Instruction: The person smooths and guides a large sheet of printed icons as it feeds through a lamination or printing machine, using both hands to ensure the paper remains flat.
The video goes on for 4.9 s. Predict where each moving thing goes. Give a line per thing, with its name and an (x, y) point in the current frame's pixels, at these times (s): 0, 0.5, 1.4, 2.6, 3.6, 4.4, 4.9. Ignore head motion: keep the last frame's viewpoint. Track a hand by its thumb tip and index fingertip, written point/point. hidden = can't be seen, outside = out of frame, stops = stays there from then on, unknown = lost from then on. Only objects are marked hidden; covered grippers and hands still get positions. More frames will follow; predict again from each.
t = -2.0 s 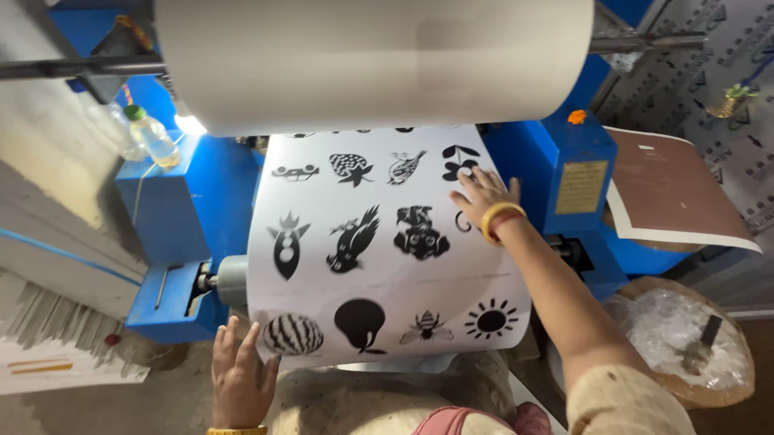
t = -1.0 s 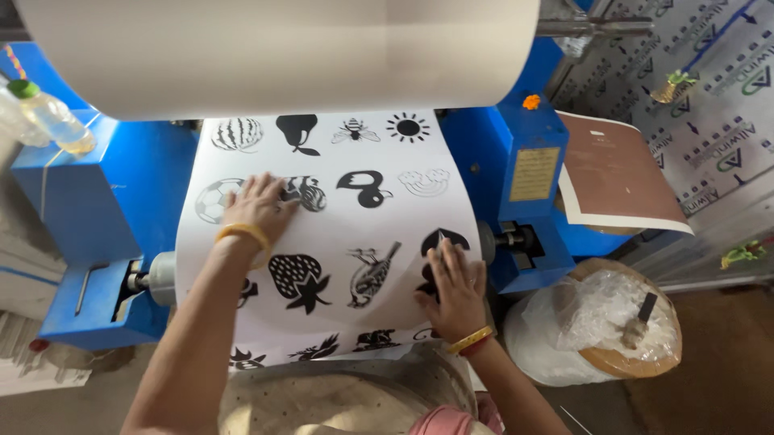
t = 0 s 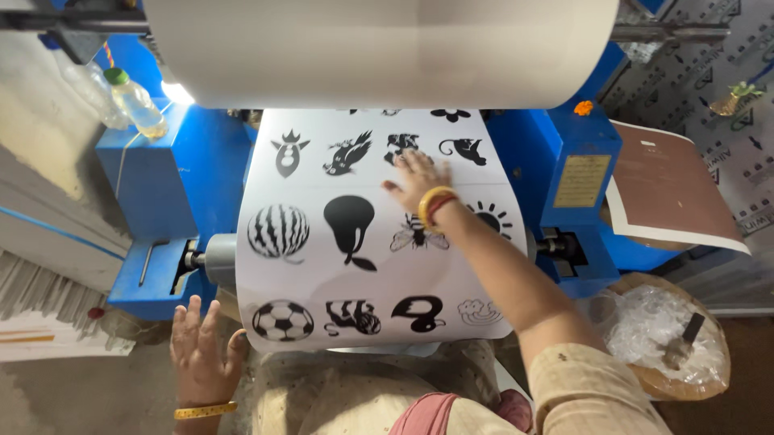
white sheet printed with black icons: (375, 230) (381, 231) (375, 233) (363, 222) (373, 225) (361, 187) (368, 227)
left hand: (244, 331)/(213, 303) (355, 265)/(346, 227) (297, 223)/(272, 190) (345, 281)/(330, 236) (304, 222)/(280, 188) (236, 256)/(205, 222) (466, 278)/(472, 226)
right hand: (383, 181)/(399, 154) (479, 247)/(497, 215) (468, 263)/(489, 231) (480, 212)/(501, 181) (441, 225)/(459, 190) (432, 165)/(443, 140) (450, 280)/(465, 239)

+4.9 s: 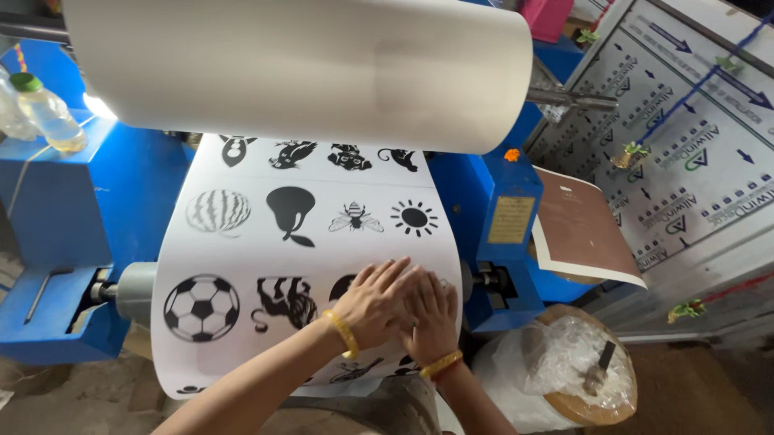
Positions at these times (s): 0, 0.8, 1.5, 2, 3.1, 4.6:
white sheet printed with black icons: (312, 266) (316, 268) (326, 273) (307, 266) (319, 265) (316, 258)
left hand: (408, 317)/(415, 266) (195, 298)/(162, 264) (204, 369)/(175, 329) (411, 327)/(417, 276) (77, 395)/(29, 386) (284, 231)/(268, 203)
right hand: (394, 319)/(409, 278) (380, 278)/(403, 243) (321, 278)/(337, 235) (422, 290)/(450, 258) (231, 350)/(205, 301) (402, 330)/(417, 291)

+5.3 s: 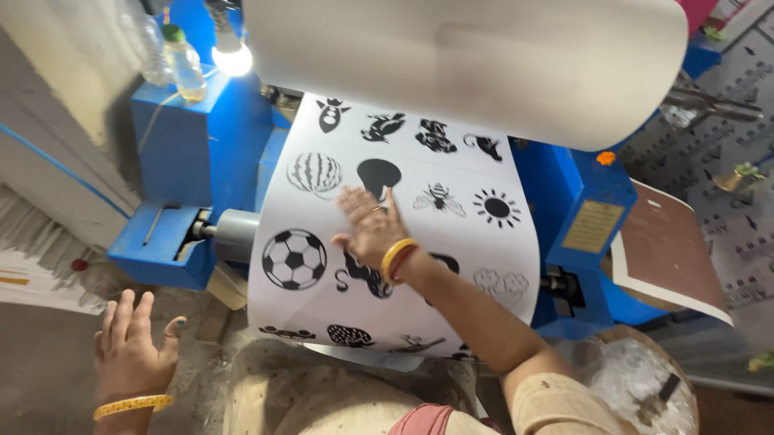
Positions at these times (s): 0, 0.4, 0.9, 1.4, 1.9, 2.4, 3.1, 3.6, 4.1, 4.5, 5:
left hand: (183, 321)/(150, 292) (223, 308)/(191, 273) (415, 280)/(404, 230) (407, 203)/(389, 170) (305, 255)/(276, 213) (278, 321)/(256, 281) (446, 308)/(442, 255) (377, 204)/(354, 170) (289, 270)/(253, 229) (280, 301)/(255, 276) (434, 288)/(428, 236)
right hand: (335, 237)/(344, 197) (399, 189)/(414, 166) (497, 246)/(522, 219) (487, 310)/(514, 279) (373, 299)/(387, 252) (370, 199)/(383, 173) (484, 284)/(520, 255) (470, 343)/(504, 316) (357, 292)/(372, 240) (359, 242)/(375, 198) (507, 258)/(543, 231)

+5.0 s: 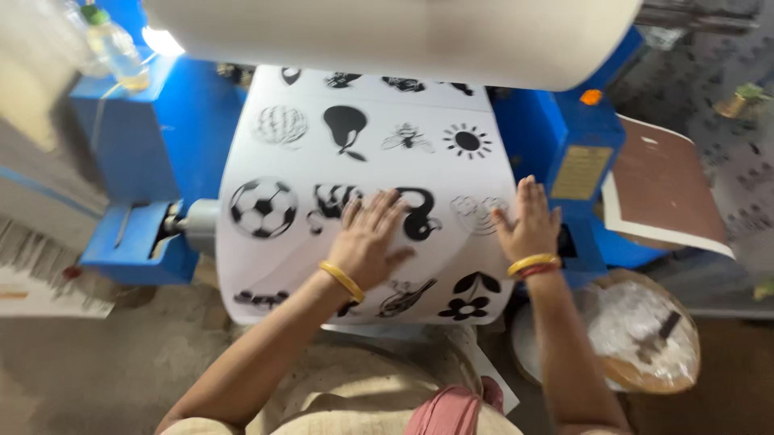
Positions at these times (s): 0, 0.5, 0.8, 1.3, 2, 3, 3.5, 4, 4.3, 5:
white sheet printed with black icons: (365, 203) (368, 198) (368, 211) (374, 194) (372, 196) (372, 201) (372, 197) (369, 181) (362, 194) (357, 194)
left hand: (414, 251)/(403, 198) (406, 185)/(391, 154) (277, 194)/(248, 161) (243, 294)/(210, 256) (357, 233)/(328, 182) (267, 223)/(225, 183) (264, 250)/(239, 229) (423, 233)/(418, 187) (454, 211)/(446, 171) (252, 225)/(213, 198)
right hand: (492, 210)/(527, 178) (489, 264)/(521, 230) (473, 222)/(505, 189) (293, 263)/(289, 213) (488, 196)/(520, 164) (396, 248)/(406, 200) (343, 198)/(345, 157) (480, 211)/(507, 181) (439, 264)/(462, 223) (324, 231)/(329, 184)

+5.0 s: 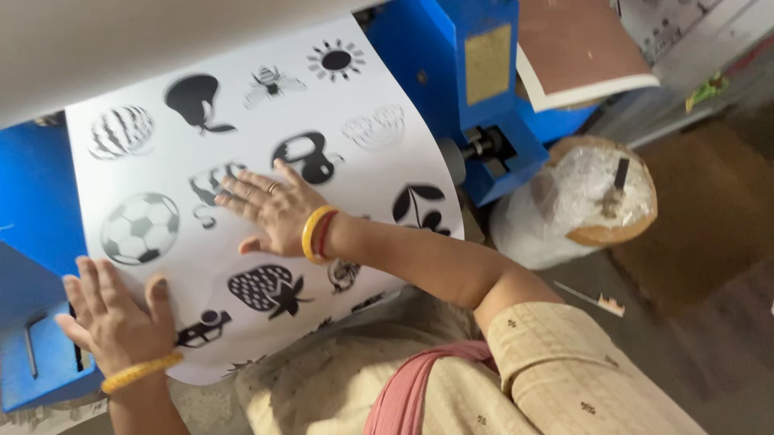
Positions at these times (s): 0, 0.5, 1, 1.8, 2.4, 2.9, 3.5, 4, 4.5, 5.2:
white sheet printed with black icons: (260, 193) (273, 212) (263, 202) (287, 213) (287, 204) (273, 209) (275, 205) (287, 208) (288, 197) (271, 206)
left hand: (158, 280)/(99, 271) (201, 288)/(144, 260) (400, 212)/(380, 151) (191, 294)/(135, 275) (195, 335)/(165, 324) (342, 242)/(329, 205) (236, 168)/(198, 145) (213, 306)/(153, 284) (210, 345)/(181, 334) (395, 208)/(382, 157)
right hand: (240, 250)/(221, 197) (367, 134)/(378, 101) (420, 195)/(418, 160) (312, 271)/(296, 224) (302, 149)/(301, 113) (431, 212)/(439, 174) (422, 239)/(426, 200) (299, 284)/(270, 239) (294, 126)/(299, 94) (418, 222)/(429, 182)

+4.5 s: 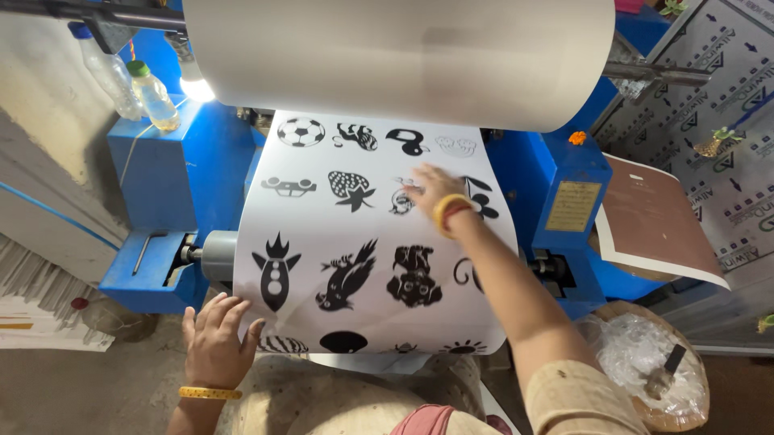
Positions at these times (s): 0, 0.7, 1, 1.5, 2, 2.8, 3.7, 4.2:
white sheet printed with black icons: (375, 236) (363, 235) (364, 227) (370, 232) (387, 229) (361, 233) (358, 244) (358, 235)
left hand: (260, 323)/(245, 302) (461, 278)/(465, 235) (392, 196)/(375, 169) (279, 257)/(257, 224) (262, 303)/(253, 284) (451, 304)/(460, 268) (248, 296)/(229, 262) (234, 340)/(218, 318)
right hand: (403, 188)/(415, 169) (470, 302)/(493, 272) (468, 316)/(491, 285) (374, 313)/(382, 266) (337, 232)/(339, 197) (474, 319)/(495, 286) (351, 308)/(356, 267) (325, 221)/(333, 191)

